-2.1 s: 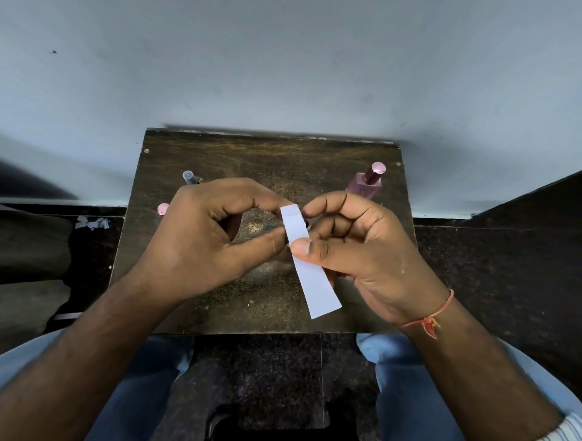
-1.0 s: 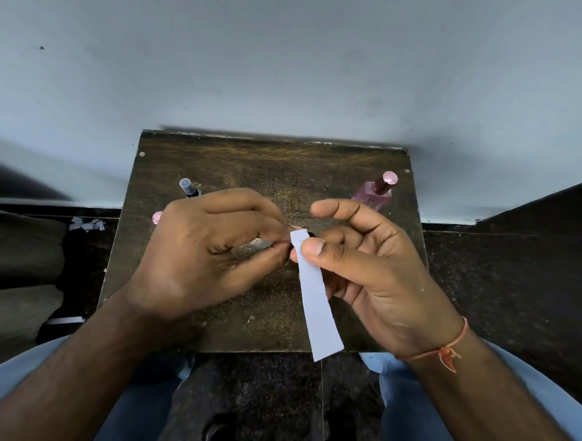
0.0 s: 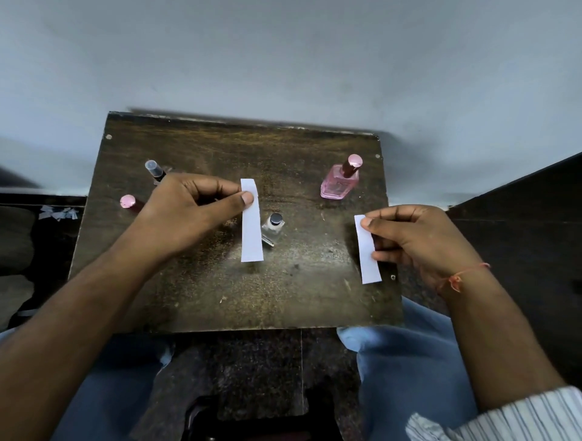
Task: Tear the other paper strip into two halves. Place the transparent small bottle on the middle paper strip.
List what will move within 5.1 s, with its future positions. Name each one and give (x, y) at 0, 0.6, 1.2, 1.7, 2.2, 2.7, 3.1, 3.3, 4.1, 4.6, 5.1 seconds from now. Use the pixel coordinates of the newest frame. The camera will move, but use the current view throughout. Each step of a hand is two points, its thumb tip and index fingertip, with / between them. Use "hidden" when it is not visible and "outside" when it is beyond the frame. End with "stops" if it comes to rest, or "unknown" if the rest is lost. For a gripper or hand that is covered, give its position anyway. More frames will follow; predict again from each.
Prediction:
white paper strip: (251, 221) (243, 226) (235, 222) (252, 226) (246, 213) (248, 217) (255, 226) (257, 230) (252, 229) (251, 229) (247, 226)
white paper strip: (366, 249) (338, 232) stops
small transparent bottle: (271, 231) (271, 231) (291, 216) (294, 213) (310, 219) (318, 217) hidden hidden hidden hidden (308, 213)
left hand: (247, 197)/(252, 194) (242, 202)/(249, 199) (237, 199)/(242, 207) (245, 200)/(257, 203) (241, 196)/(248, 193) (245, 205)/(251, 184) (254, 216)/(260, 181) (259, 221)/(267, 184) (255, 219)/(261, 183) (252, 220)/(260, 182) (249, 214)/(254, 179)
right hand: (362, 227)/(362, 224) (334, 230)/(337, 209) (294, 200)/(269, 200) (259, 221)/(268, 219) (321, 164)/(285, 210) (329, 164)/(280, 198) (289, 182)/(284, 176) (288, 188)/(287, 175) (290, 189)/(281, 182) (294, 188)/(283, 190) (272, 212)/(276, 220)

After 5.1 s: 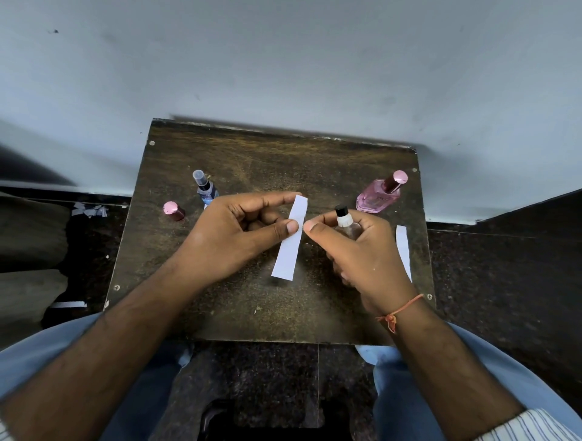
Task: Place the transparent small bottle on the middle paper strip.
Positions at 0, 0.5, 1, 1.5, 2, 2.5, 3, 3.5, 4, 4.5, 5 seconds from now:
small transparent bottle: (348, 227) (324, 227) (326, 222) (323, 220) (323, 221) (321, 224) (338, 231) (321, 216) (305, 198) (300, 201) (300, 201)
shiny pink bottle cap: (174, 211) (174, 211) (174, 211) (173, 208) (138, 144) (285, 207) (310, 208) (305, 200) (311, 182) (306, 187) (308, 187)
left hand: (292, 227)/(299, 191) (278, 231)/(282, 229) (125, 134)/(143, 168) (185, 218)/(175, 198) (146, 150)/(144, 146) (286, 221)/(290, 208) (307, 220)/(309, 210) (308, 220)/(308, 196) (283, 247)/(286, 219) (284, 265)/(290, 224) (287, 265)/(289, 225)
right hand: (312, 224)/(314, 232) (300, 226)/(311, 238) (305, 225)/(321, 237) (303, 219)/(317, 225) (302, 216)/(319, 223) (316, 229)/(319, 225) (321, 236)/(322, 215) (311, 221)/(314, 191) (306, 206)/(311, 178) (301, 210)/(306, 182) (300, 215)/(312, 173)

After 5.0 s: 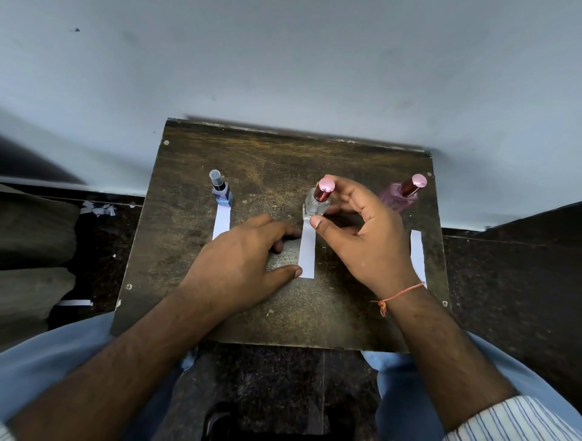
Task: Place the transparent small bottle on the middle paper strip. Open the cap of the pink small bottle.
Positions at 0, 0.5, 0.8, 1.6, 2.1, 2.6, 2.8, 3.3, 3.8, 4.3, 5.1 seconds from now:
white paper strip: (418, 258) (418, 258) (418, 258) (418, 258) (488, 296) (470, 291) (465, 271) (462, 285) (466, 291) (558, 315) (501, 281)
white paper strip: hidden hidden hidden hidden hidden hidden hidden (366, 261) (364, 261) (370, 260) (369, 248)
left hand: (301, 268)/(303, 228) (305, 265)/(304, 229) (310, 256)/(308, 233) (377, 264)/(377, 259) (394, 269)/(391, 258) (383, 269)/(386, 277) (379, 260)/(385, 266) (378, 278)/(360, 279) (357, 288)/(341, 285) (361, 282)/(348, 280) (368, 272)/(357, 270)
right hand: (315, 218)/(328, 175) (323, 227)/(335, 186) (333, 242)/(340, 202) (410, 256)/(411, 241) (419, 265)/(412, 232) (395, 262)/(397, 228) (393, 252)/(400, 216) (384, 251)/(386, 223) (393, 247)/(389, 223) (421, 249)/(408, 221) (431, 246)/(432, 232)

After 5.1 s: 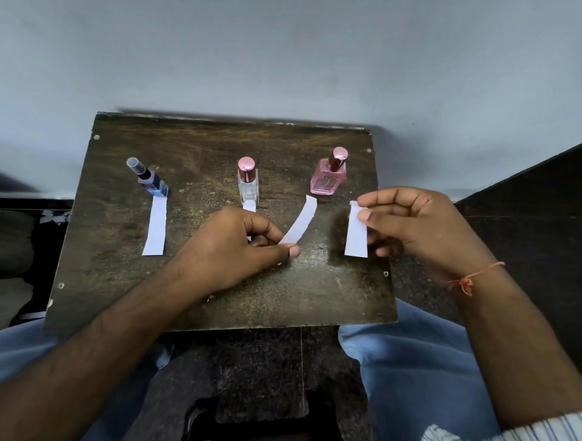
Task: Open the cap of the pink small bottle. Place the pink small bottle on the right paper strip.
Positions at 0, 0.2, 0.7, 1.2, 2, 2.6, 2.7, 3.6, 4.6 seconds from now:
white paper strip: (356, 230) (366, 237) (378, 240) (376, 242) (357, 235) stops
small pink bottle: (328, 176) (328, 176) (328, 176) (328, 176) (328, 176) (328, 176) (328, 176) (328, 176) (383, 186)
shiny pink bottle cap: (337, 158) (337, 158) (337, 158) (337, 158) (337, 158) (338, 157) (338, 157) (358, 164) hidden
left hand: (298, 248)/(289, 247) (298, 250)/(291, 248) (299, 254)/(291, 251) (298, 253)/(290, 251) (300, 252)/(289, 253) (294, 244)/(285, 254) (294, 243)/(285, 254) (291, 240)/(285, 251) (305, 239)/(314, 201)
right hand: (360, 217)/(360, 204) (368, 226)/(367, 214) (365, 229)/(362, 224) (363, 224)/(361, 223) (372, 200)/(369, 196) (338, 170)/(340, 149) (337, 168)/(339, 152) (355, 168)/(363, 152) (389, 159)/(356, 165)

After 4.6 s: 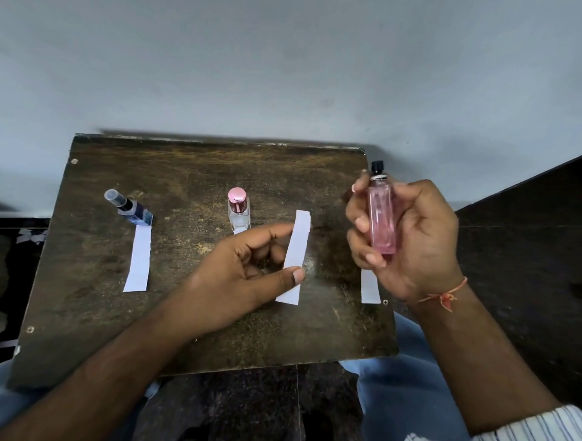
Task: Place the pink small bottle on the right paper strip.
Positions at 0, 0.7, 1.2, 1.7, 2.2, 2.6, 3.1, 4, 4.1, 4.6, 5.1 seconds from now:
white paper strip: (295, 256) (293, 249) (292, 251) (291, 253) (292, 251) (295, 254) (318, 258) (324, 248) (324, 249) (326, 250) (327, 254)
small pink bottle: (382, 216) (371, 236) (360, 227) (356, 232) (342, 246) (345, 232) (347, 233) (344, 226) (343, 226) (344, 228) (372, 211)
left hand: (301, 275)/(309, 231) (297, 268)/(297, 200) (295, 267)/(296, 203) (295, 268)/(296, 203) (296, 267)/(295, 203) (299, 271)/(301, 201) (301, 278)/(303, 226) (343, 340)/(350, 278) (348, 340)/(351, 275) (342, 333)/(345, 274) (338, 325)/(344, 269)
right hand: (388, 188)/(353, 194) (371, 168)/(343, 225) (327, 199)/(328, 189) (321, 205)/(318, 191) (330, 196)/(315, 208) (307, 232)/(308, 237) (322, 235)/(340, 243) (320, 227)/(328, 214) (318, 222)/(327, 213) (324, 226)/(328, 219) (361, 204)/(362, 185)

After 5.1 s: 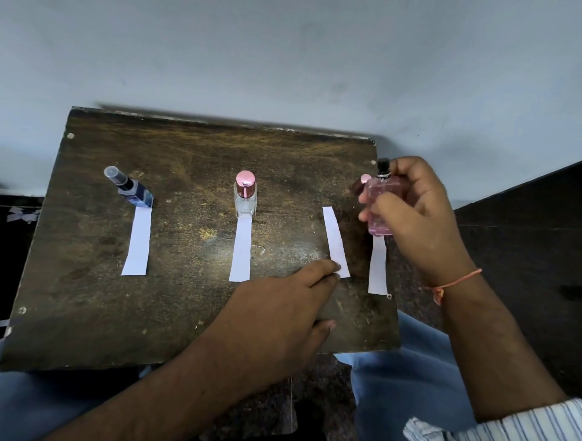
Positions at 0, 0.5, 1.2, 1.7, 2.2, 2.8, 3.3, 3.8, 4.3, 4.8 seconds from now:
small pink bottle: (384, 203) (343, 195) (335, 202) stops
shiny pink bottle cap: (362, 183) (362, 183) (362, 183) (364, 182) (372, 163) (351, 186) stops
left hand: (344, 318)/(352, 261) (342, 319)/(350, 263) (340, 321)/(350, 265) (342, 317)/(350, 263) (337, 321)/(346, 269) (336, 321)/(346, 272) (336, 315)/(347, 273) (350, 304)/(344, 301) (352, 304)/(347, 301) (352, 304)/(348, 303)
right hand: (373, 195)/(374, 176) (349, 203)/(355, 175) (386, 199)/(387, 162) (363, 194)/(365, 167) (375, 172)/(387, 148) (354, 194)/(360, 173) (353, 207)/(372, 162) (383, 268)/(382, 232) (383, 269)/(378, 229) (384, 264)/(378, 224)

